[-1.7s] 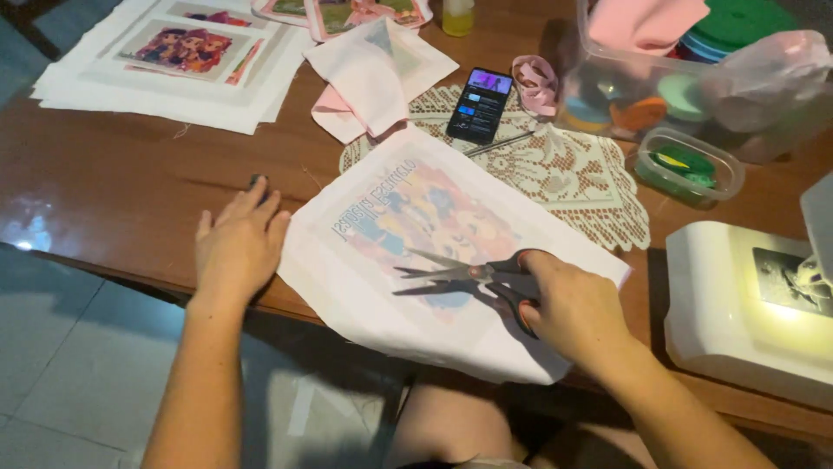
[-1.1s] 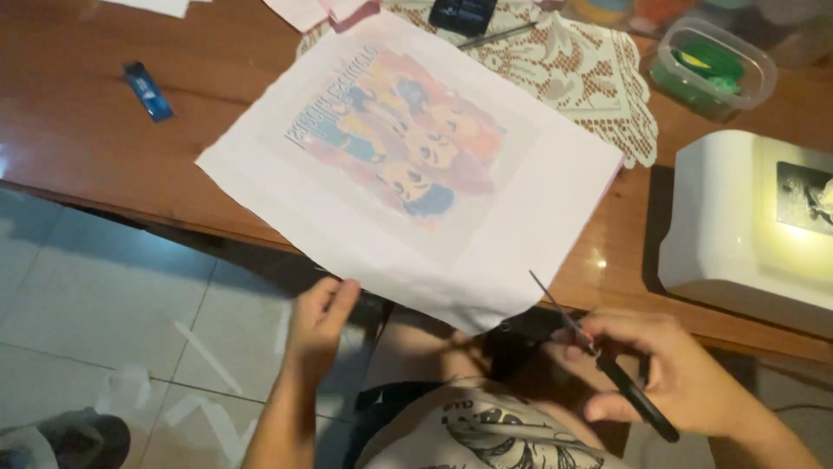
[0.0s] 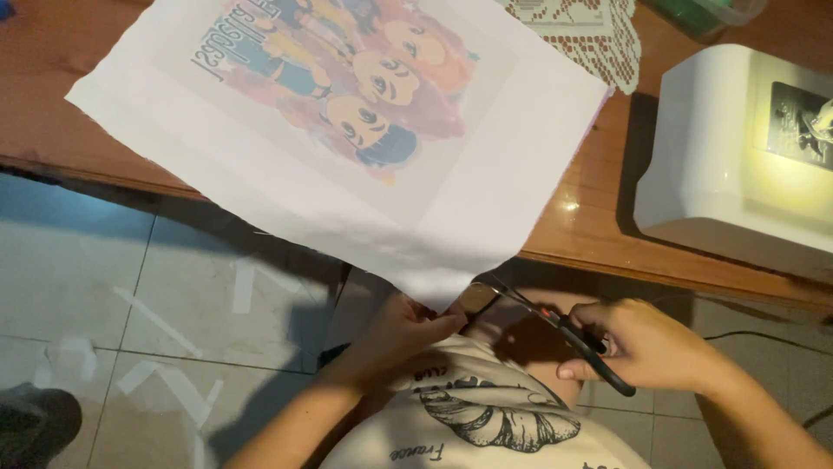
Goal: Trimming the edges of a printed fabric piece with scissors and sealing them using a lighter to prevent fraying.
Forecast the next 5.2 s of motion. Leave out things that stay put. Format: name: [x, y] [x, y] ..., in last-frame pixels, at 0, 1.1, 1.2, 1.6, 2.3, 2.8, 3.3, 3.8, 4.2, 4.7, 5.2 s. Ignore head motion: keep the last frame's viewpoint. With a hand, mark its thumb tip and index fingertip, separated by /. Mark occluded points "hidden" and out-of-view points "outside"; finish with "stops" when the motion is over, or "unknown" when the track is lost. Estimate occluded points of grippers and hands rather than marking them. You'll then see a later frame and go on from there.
black and red scissors: [552, 318] [569, 328] [561, 318] [503, 310] [491, 320] [493, 324] [485, 318] [479, 316] [484, 313] [472, 311] [460, 300]
white fabric with cartoon print: [358, 85] [349, 83] [350, 82] [355, 86] [359, 84] [358, 83] [370, 87] [378, 97] [376, 97] [382, 102] [388, 104]
left hand: [465, 319]/[449, 336] [427, 277]/[434, 280] [433, 283]/[434, 292] [451, 299]/[435, 323] [454, 305]/[416, 337] [452, 305]/[414, 331] [461, 312]/[416, 341] [467, 313]/[455, 328] [447, 302]/[427, 328] [440, 298]/[414, 333] [444, 299]/[442, 316]
right hand: [560, 377]/[579, 353] [580, 384]/[611, 359] [571, 377]/[600, 349] [518, 368]/[544, 340] [504, 382]/[541, 358] [509, 381]/[559, 369] [500, 379]/[548, 363] [492, 379]/[540, 362] [496, 371]/[543, 364] [479, 371]/[535, 353] [467, 367]/[518, 341]

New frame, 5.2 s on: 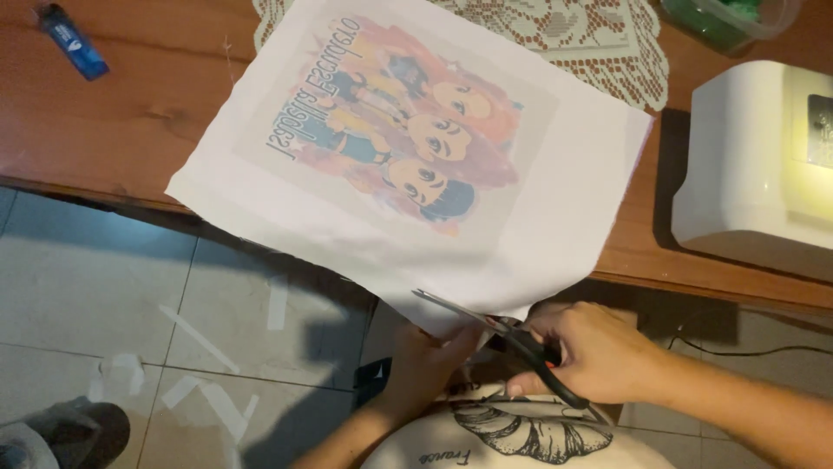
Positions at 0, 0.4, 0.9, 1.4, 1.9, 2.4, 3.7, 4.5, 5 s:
black and red scissors: [493, 324] [486, 322] [483, 320] [474, 321] [476, 320] [462, 313] [427, 314] [399, 304] [383, 305]
white fabric with cartoon print: [414, 141] [413, 142] [416, 145] [423, 148] [423, 153] [420, 155] [426, 159] [435, 161] [440, 163]
narrow white fabric strip: hidden [446, 326] [445, 322] [443, 325] [397, 307] [392, 308] [394, 313] [390, 312] [383, 311]
left hand: [479, 326]/[478, 342] [476, 328]/[477, 333] [481, 326]/[484, 325] [483, 328]/[480, 334] [423, 304]/[419, 326] [426, 305]/[412, 351] [432, 322]/[439, 319] [444, 322]/[444, 315] [446, 329]/[421, 349]
right hand: [506, 392]/[555, 363] [501, 387]/[554, 361] [498, 379]/[549, 359] [491, 377]/[542, 364] [486, 376]/[547, 367] [477, 374]/[532, 360] [443, 374]/[490, 353] [412, 368]/[432, 346] [405, 373]/[461, 342]

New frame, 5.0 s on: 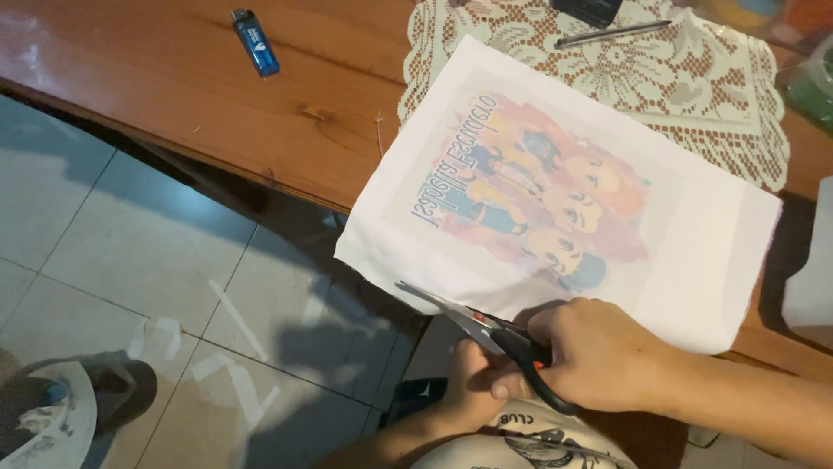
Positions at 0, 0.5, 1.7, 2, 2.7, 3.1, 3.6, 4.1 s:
black and red scissors: [479, 323] [467, 320] [435, 298] [433, 295] [411, 283] [402, 276] [391, 270] [461, 267]
narrow white fabric strip: [466, 330] [453, 325] [391, 288] [380, 277] [369, 273] [503, 354] [505, 350] [410, 316]
left hand: [527, 361]/[499, 375] [522, 345]/[530, 336] [511, 351]/[516, 363] [534, 359]/[505, 381] [530, 355]/[520, 366] [534, 353]/[519, 351] [538, 360]/[529, 368] [388, 308]/[380, 315]
right hand: [496, 393]/[552, 375] [486, 392]/[528, 369] [450, 370]/[497, 350] [453, 355]/[496, 342] [462, 335]/[469, 332] [416, 338]/[455, 324] [406, 334]/[445, 316] [523, 310]/[544, 283]

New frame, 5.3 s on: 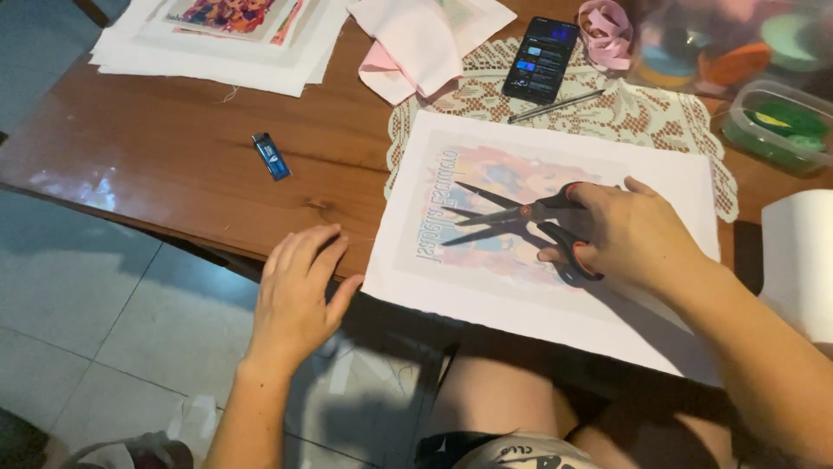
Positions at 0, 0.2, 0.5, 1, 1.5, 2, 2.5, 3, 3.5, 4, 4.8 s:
black and red scissors: [527, 212] [542, 228] [544, 231] [528, 225] [605, 94] [623, 94] stops
white fabric with cartoon print: [540, 237] [554, 248] [557, 246] [549, 229] stops
blue lighter: [271, 156] [271, 156] [271, 156] [271, 156] [271, 156] [274, 144] [279, 164] [537, 324] [714, 401] [568, 444] [425, 348]
left hand: [356, 277]/[344, 244] [347, 285]/[348, 274] [323, 280]/[333, 275] [215, 339]/[207, 315] [239, 263]/[225, 254] [279, 150]/[245, 150] [275, 174]/[268, 178] [514, 348]/[520, 335] [417, 283]/[418, 252] [318, 217]/[323, 196] [384, 268]/[401, 235]
right hand: [583, 249]/[572, 207] [579, 265]/[583, 220] [568, 275]/[582, 226] [562, 263]/[568, 216] [621, 134]/[648, 119] [590, 166]/[595, 159] [522, 285]/[520, 236] [528, 340]/[505, 301] [677, 376]/[697, 346] [556, 459]/[546, 433] [416, 354]/[414, 360]

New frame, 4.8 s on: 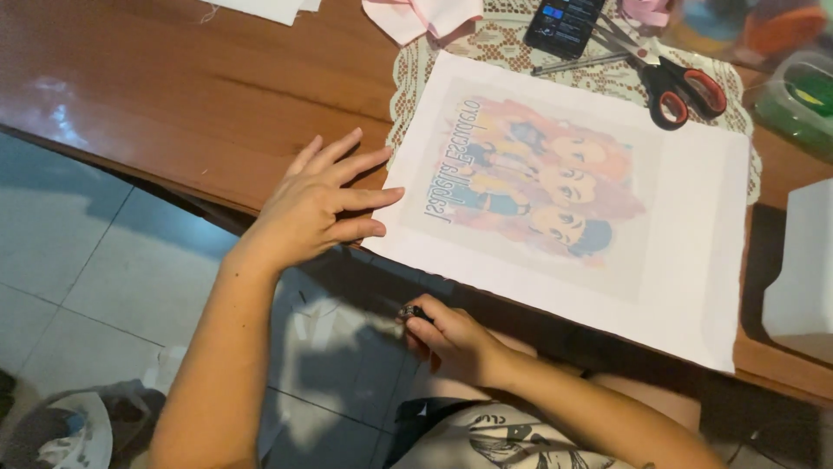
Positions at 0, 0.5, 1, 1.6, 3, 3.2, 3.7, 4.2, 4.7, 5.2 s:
blue lighter: [418, 315] [392, 299] [376, 289] [370, 287] [401, 296] [405, 298] [415, 300] [425, 302] [436, 306] [448, 310]
left hand: [381, 230]/[402, 196] [331, 149]/[321, 102] [321, 136]/[307, 112] stops
right hand: [408, 321]/[405, 327] [379, 267]/[377, 314] [373, 260]/[362, 296] [376, 257]/[352, 283] [410, 271]/[385, 290] [413, 273]/[388, 292] [424, 276]/[400, 295] [434, 278]/[410, 297] [437, 284]/[428, 308] [450, 291]/[441, 313]

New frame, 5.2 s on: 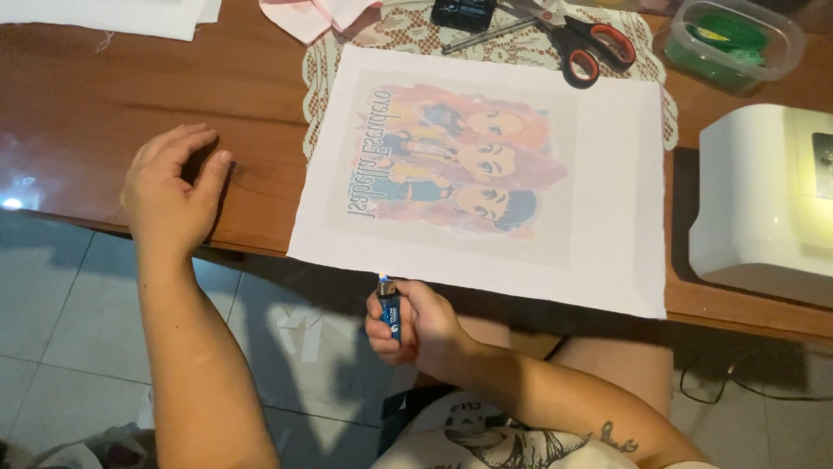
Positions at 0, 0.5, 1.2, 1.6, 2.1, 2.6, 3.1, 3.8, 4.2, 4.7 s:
blue lighter: [389, 310] [407, 315] [404, 317] [413, 318] [432, 322] [438, 322] [448, 324] [466, 327] [476, 328] [491, 329]
left hand: [221, 154]/[214, 136] [222, 154]/[216, 137] [224, 156]/[217, 138] [225, 156]/[217, 139] [242, 174]/[248, 157] [316, 264]/[338, 252] [308, 263]/[330, 253] [307, 261]/[327, 252] stops
right hand: [389, 291]/[380, 315] [407, 293]/[397, 320] [401, 289]/[392, 320] [411, 295]/[402, 321] [432, 297]/[422, 324] [436, 293]/[428, 324] [445, 303]/[438, 325] [464, 303]/[456, 329] [475, 307]/[467, 330] [490, 309]/[482, 333]

